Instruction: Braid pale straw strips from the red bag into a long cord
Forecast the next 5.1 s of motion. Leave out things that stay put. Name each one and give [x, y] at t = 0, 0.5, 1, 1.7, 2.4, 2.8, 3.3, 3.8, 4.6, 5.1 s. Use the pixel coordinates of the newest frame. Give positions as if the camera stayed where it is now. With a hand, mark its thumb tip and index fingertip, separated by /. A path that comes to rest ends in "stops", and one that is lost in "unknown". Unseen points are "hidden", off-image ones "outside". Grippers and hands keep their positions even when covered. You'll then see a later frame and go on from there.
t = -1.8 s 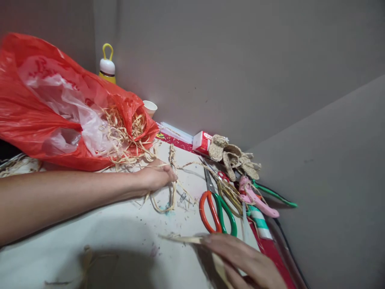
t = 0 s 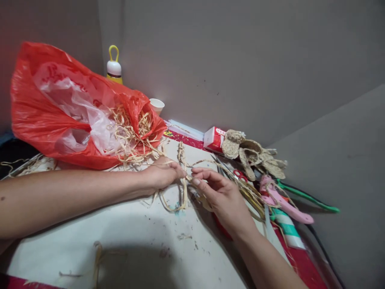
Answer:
pale straw strip: [194, 185] [189, 184] [190, 177] [189, 179] [188, 190] hidden hidden hidden hidden hidden
left hand: [188, 174]/[182, 180] [188, 174]/[183, 178] [188, 172]/[184, 178] [190, 175]/[186, 180] [187, 176]/[187, 183] [189, 176]/[188, 183] [190, 174]/[188, 179] [194, 174]/[190, 177] [190, 172]/[191, 176] [185, 175]/[187, 179]
right hand: [194, 179]/[194, 183] [191, 182]/[190, 186] [193, 182]/[189, 185] [191, 180]/[190, 188] [187, 179]/[188, 190] [185, 183]/[191, 199] [171, 215]/[176, 231] [192, 171]/[189, 175] [190, 176]/[193, 185] [188, 175]/[190, 186]

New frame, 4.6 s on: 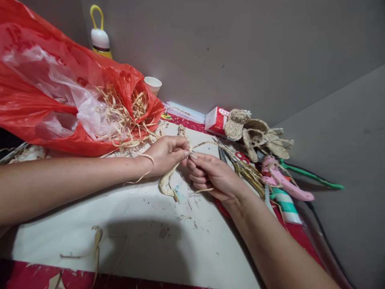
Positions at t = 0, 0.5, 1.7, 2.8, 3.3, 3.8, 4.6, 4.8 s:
braided straw cord: [183, 136] [184, 138] [184, 143] stops
left hand: [189, 155]/[190, 158] [183, 158]/[186, 162] [186, 175]/[189, 173] [187, 167]/[184, 174] [187, 169]/[183, 174] [186, 168]/[182, 176] [190, 171]/[187, 177] [190, 170]/[186, 176]
right hand: [189, 158]/[192, 168] [187, 158]/[189, 168] [183, 162]/[197, 175] [184, 167]/[183, 177] [183, 171]/[192, 184] [190, 170]/[196, 185] [176, 193]/[175, 199] [174, 232]/[182, 244]

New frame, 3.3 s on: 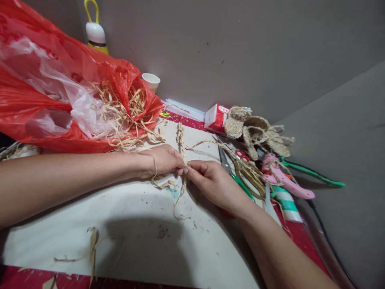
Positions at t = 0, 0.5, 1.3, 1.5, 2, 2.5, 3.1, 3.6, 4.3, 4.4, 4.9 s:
braided straw cord: [182, 144] [181, 145] [182, 143] [182, 143] [182, 143] [182, 142] [182, 143] [182, 144] [184, 145] [184, 143] [189, 153]
left hand: [186, 168]/[182, 174] [185, 167]/[181, 175] [189, 170]/[187, 176] [189, 169]/[185, 175] [191, 168]/[185, 174] [191, 169]/[186, 176] [185, 173]/[184, 179] [186, 180]/[192, 186] [185, 168]/[177, 175] [179, 164]/[167, 167] [188, 141]/[188, 144]
right hand: [181, 170]/[191, 183] [189, 169]/[195, 184] [175, 193]/[174, 199] [172, 234]/[180, 246] [193, 161]/[194, 173] [188, 159]/[187, 170] [185, 166]/[194, 177] [182, 167]/[196, 182] [187, 166]/[189, 176] [188, 167]/[187, 177] [190, 167]/[190, 176]

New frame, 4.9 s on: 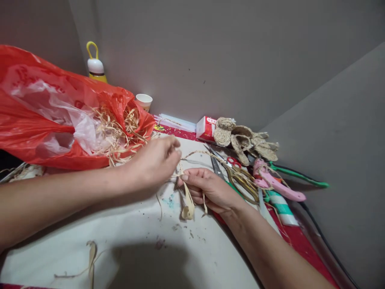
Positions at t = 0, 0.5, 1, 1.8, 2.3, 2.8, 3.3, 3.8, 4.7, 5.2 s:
braided straw cord: [179, 165] [175, 155] [176, 158] [175, 157] [175, 156] [176, 157] [176, 156] [174, 155] [175, 157] [174, 159]
left hand: [176, 154]/[177, 157] [178, 178]/[178, 190] [179, 179]/[178, 186] [180, 179]/[178, 188] [182, 177]/[171, 180] [184, 177]/[181, 186] [187, 178]/[182, 185] [181, 182]/[180, 191] [181, 195]/[182, 195] [172, 177]/[166, 185]
right hand: [181, 177]/[182, 186] [177, 181]/[180, 190] [176, 184]/[180, 193] [181, 177]/[183, 188] [179, 187]/[179, 195] [171, 218]/[165, 222] [188, 165]/[188, 177] [178, 176]/[183, 190] [172, 180]/[182, 199] [174, 180]/[175, 188]

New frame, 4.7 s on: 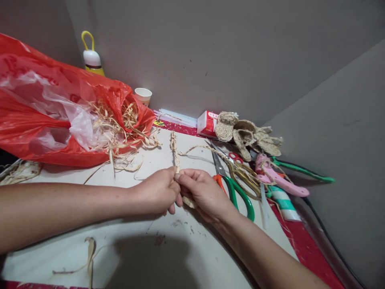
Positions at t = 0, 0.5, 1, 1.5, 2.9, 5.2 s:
left hand: [181, 191]/[183, 191] [172, 173]/[166, 180] [152, 147]/[148, 151] [175, 172]/[178, 173] [155, 134]/[150, 143] unknown
right hand: [172, 176]/[183, 195] [174, 175]/[176, 184] [174, 177]/[175, 186] [174, 177]/[176, 185] [174, 177]/[175, 188] [179, 178]/[178, 188]

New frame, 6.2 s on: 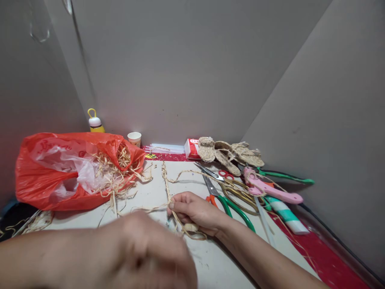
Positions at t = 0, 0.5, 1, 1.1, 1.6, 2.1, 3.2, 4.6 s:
braided straw cord: [166, 183] [164, 180] [161, 183] [161, 182] [161, 183] [161, 183] [160, 185] [158, 180]

